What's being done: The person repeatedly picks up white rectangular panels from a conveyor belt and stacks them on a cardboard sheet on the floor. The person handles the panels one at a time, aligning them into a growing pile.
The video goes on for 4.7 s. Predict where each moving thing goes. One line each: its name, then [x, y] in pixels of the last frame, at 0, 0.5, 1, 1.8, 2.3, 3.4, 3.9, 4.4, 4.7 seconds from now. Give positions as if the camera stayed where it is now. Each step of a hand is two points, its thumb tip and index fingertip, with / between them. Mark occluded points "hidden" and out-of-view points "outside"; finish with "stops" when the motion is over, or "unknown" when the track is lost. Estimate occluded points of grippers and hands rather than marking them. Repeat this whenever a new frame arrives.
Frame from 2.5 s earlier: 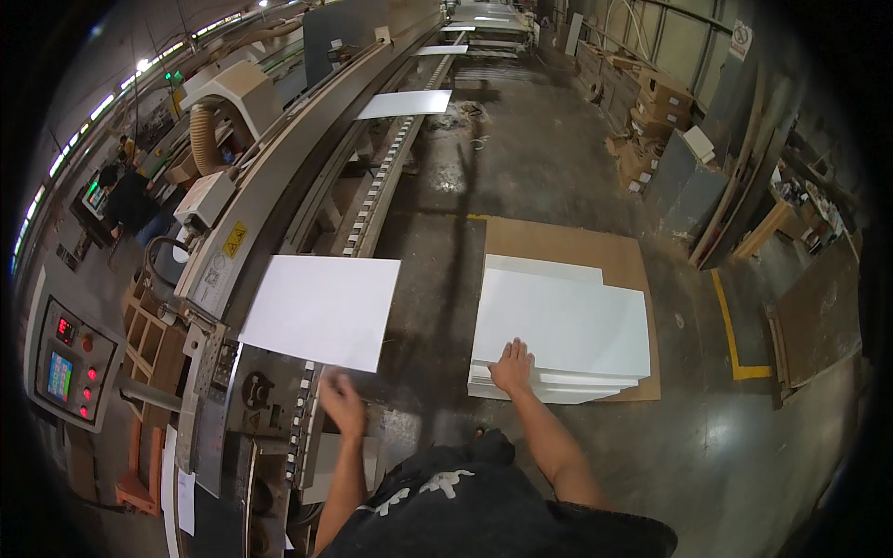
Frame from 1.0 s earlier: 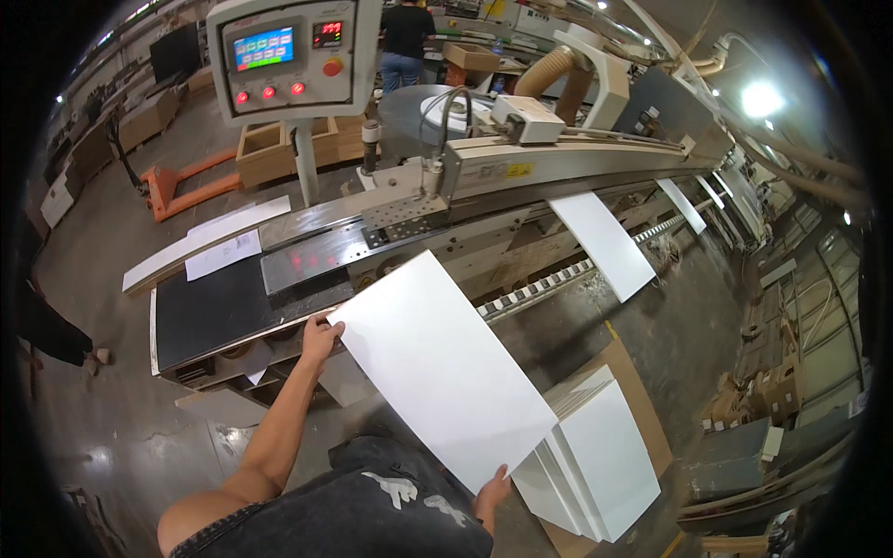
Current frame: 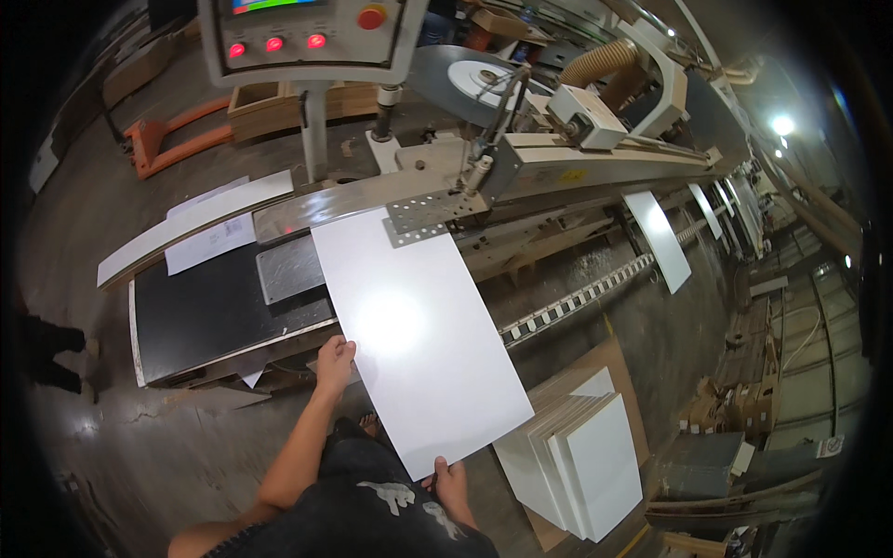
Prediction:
white rectangular panel: [416, 342] [478, 327] [528, 302] [707, 216] stops
white rectangular panel: [603, 465] [603, 465] [606, 467] [567, 468] [529, 438] [407, 347] [423, 338] [500, 329] [521, 315]
left hand: [352, 343]/[355, 344] [401, 307]/[399, 315] [469, 297]/[462, 286] [498, 427]/[490, 417] [477, 401]/[471, 386] [348, 357]/[349, 352] [359, 347]/[362, 345] [407, 309]/[408, 316] [447, 290]/[443, 283]
right hand: [442, 456]/[431, 468] [481, 417]/[480, 423] [563, 429]/[576, 433] [538, 484]/[553, 478] [555, 501]/[548, 508] [444, 455]/[443, 451] [456, 447]/[455, 449] [495, 404]/[496, 418] [519, 389]/[518, 394]

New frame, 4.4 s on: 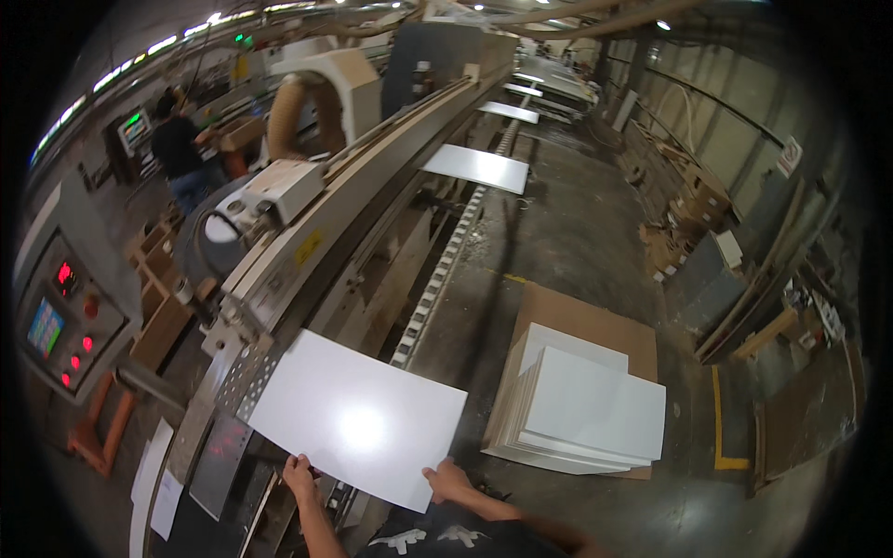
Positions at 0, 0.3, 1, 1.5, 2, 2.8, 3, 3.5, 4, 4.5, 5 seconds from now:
white rectangular panel: [360, 418] [403, 395] [508, 114] stops
white rectangular panel: [596, 403] [596, 403] [596, 405] [588, 411] [524, 441] [337, 487] [317, 480] [313, 474] [346, 435] [376, 380] [445, 229]
left hand: [301, 453]/[306, 457] [310, 417]/[304, 414] [535, 425]/[511, 411] [523, 453]/[515, 450] [437, 478]/[426, 474] [271, 508]/[269, 505] [278, 505]/[278, 500] [279, 501]/[279, 497] [283, 458]/[287, 459] [311, 396]/[295, 388] [539, 424]/[523, 411]
right hand: [423, 467]/[442, 472] [432, 440]/[443, 439] [587, 527]/[579, 529] [591, 523]/[587, 524] [603, 467]/[612, 471] [460, 515]/[462, 505] [425, 528]/[430, 520] [417, 531]/[424, 524] [421, 483]/[444, 483] [456, 450]/[461, 452] [594, 529]/[592, 536]

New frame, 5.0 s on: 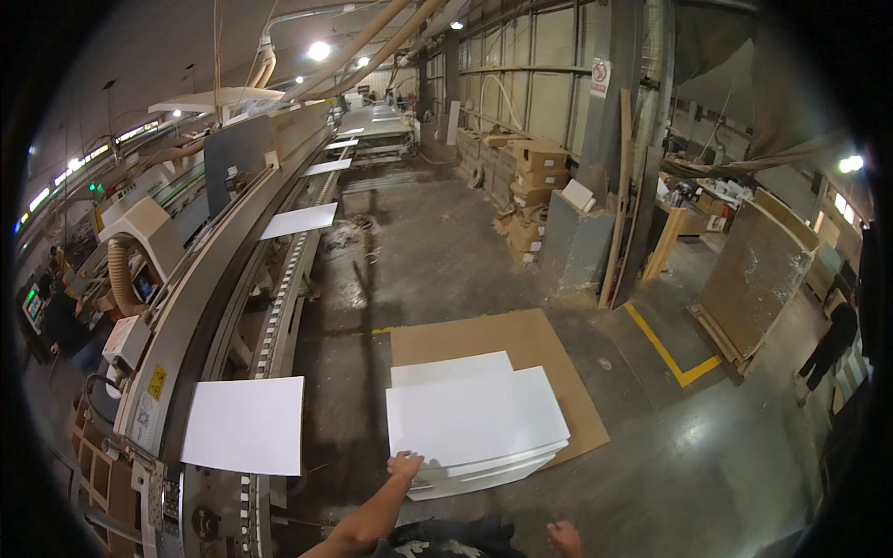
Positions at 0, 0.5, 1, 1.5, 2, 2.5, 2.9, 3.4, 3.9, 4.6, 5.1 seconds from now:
white rectangular panel: [477, 416] [472, 424] [441, 461] [323, 526] outside outside [218, 554] [228, 502] [197, 334] stops
white rectangular panel: hidden hidden [478, 413] [478, 413] [478, 413] [478, 413] [478, 413] [478, 413] [478, 413] [469, 429] [442, 464]
left hand: [422, 458]/[406, 453] [419, 476]/[409, 476] [372, 520]/[369, 523] outside outside outside outside [227, 543]/[234, 551] [316, 459]/[321, 463] [430, 484]/[417, 486] [373, 527]/[366, 529]
right hand: [546, 528]/[551, 533] [552, 527]/[555, 534] [534, 478]/[545, 474] [452, 488]/[448, 496] outside/[376, 557] outside outside [304, 524]/[334, 532] [417, 510]/[431, 510] outside [543, 468]/[553, 473]

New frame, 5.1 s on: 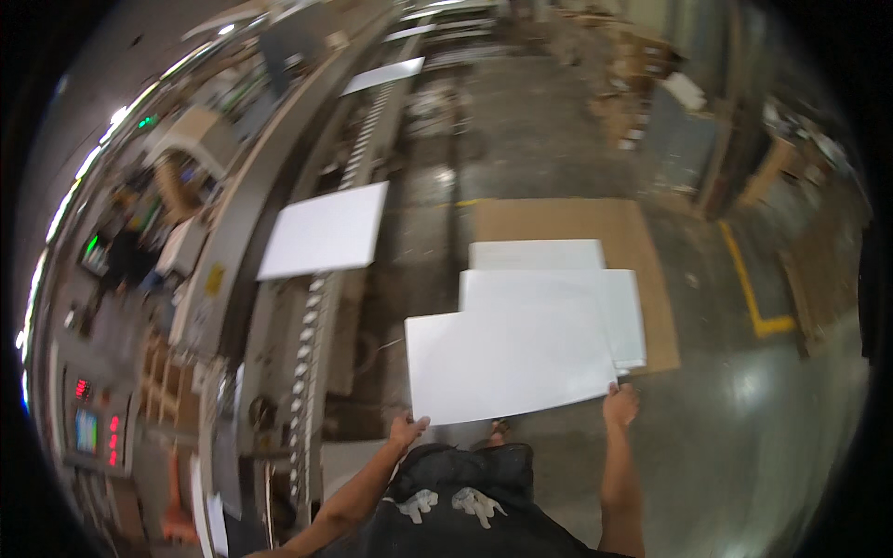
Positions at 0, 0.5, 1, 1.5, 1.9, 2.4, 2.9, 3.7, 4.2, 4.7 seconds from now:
white rectangular panel: [511, 360] [357, 429] [294, 488] [277, 475] [278, 455] [292, 407] [310, 362] [291, 169] stops
white rectangular panel: [565, 300] [565, 300] [565, 300] [565, 300] [565, 300] [565, 300] [565, 300] [553, 316] [545, 322] [529, 347]
left hand: [427, 419]/[420, 420] [288, 475]/[282, 473] [278, 512]/[282, 511] [262, 492]/[270, 485] [262, 480]/[270, 475] [255, 441]/[265, 437] [255, 391]/[266, 391] [475, 351]/[466, 350] [487, 374]/[475, 378] [454, 412]/[445, 412]
right hand: [611, 386]/[619, 393] [506, 396]/[502, 400] [404, 462]/[417, 449] [363, 499]/[376, 492] [363, 480]/[374, 472] [360, 430]/[380, 419] [357, 392]/[379, 398] [569, 466]/[570, 468] [564, 522]/[561, 526] [610, 436]/[617, 434]

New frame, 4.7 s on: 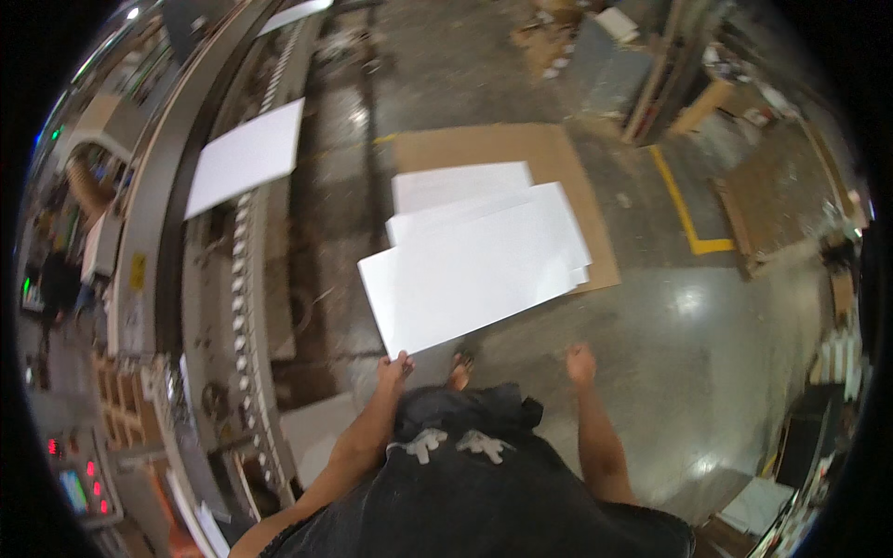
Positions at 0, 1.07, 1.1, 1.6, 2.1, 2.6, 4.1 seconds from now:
white rectangular panel: [467, 275] [275, 445] [274, 448] [260, 452] [253, 412] [243, 360] [283, 57]
white rectangular panel: hidden [479, 253] [479, 253] [479, 253] [479, 253] [479, 253] [448, 307]
left hand: [403, 354]/[393, 355] [254, 502]/[265, 496] [255, 501]/[265, 495] [265, 488]/[274, 488] [249, 452]/[257, 457] [233, 403]/[241, 402] [380, 389]/[372, 389]
right hand: [566, 355]/[572, 352] [388, 401]/[394, 392] [382, 409]/[387, 398] [346, 465]/[347, 448] [336, 423]/[341, 408] [316, 365]/[329, 350] [545, 313]/[556, 313]

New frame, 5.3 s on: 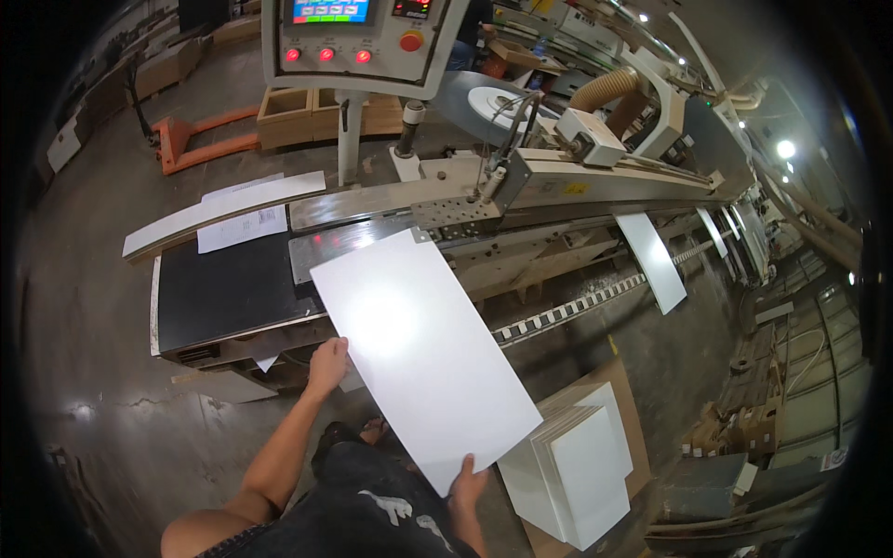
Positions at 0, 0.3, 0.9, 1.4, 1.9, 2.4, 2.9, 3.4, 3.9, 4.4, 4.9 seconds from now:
white rectangular panel: [421, 356] [409, 335] [430, 321] [502, 316] [574, 321] [679, 328] stops
white rectangular panel: [590, 476] [590, 476] [590, 476] [590, 476] [590, 476] [582, 476] [571, 474] [555, 471] [501, 412] [432, 364] [408, 337]
left hand: [344, 340]/[347, 353] [349, 344]/[350, 357] [375, 337]/[378, 347] [434, 311]/[433, 321] [504, 309]/[504, 303] [551, 443]/[543, 428] [519, 459]/[509, 453] [496, 439]/[491, 436] [442, 374]/[440, 381] [340, 340]/[346, 352] [351, 352]/[350, 360]
right hand: [470, 456]/[473, 452] [428, 448]/[424, 453] [455, 436]/[452, 443] [505, 404]/[504, 420] [527, 431]/[525, 433] outside outside [558, 547]/[556, 551] [531, 484]/[519, 480] [508, 453]/[501, 449] [428, 441]/[435, 439]

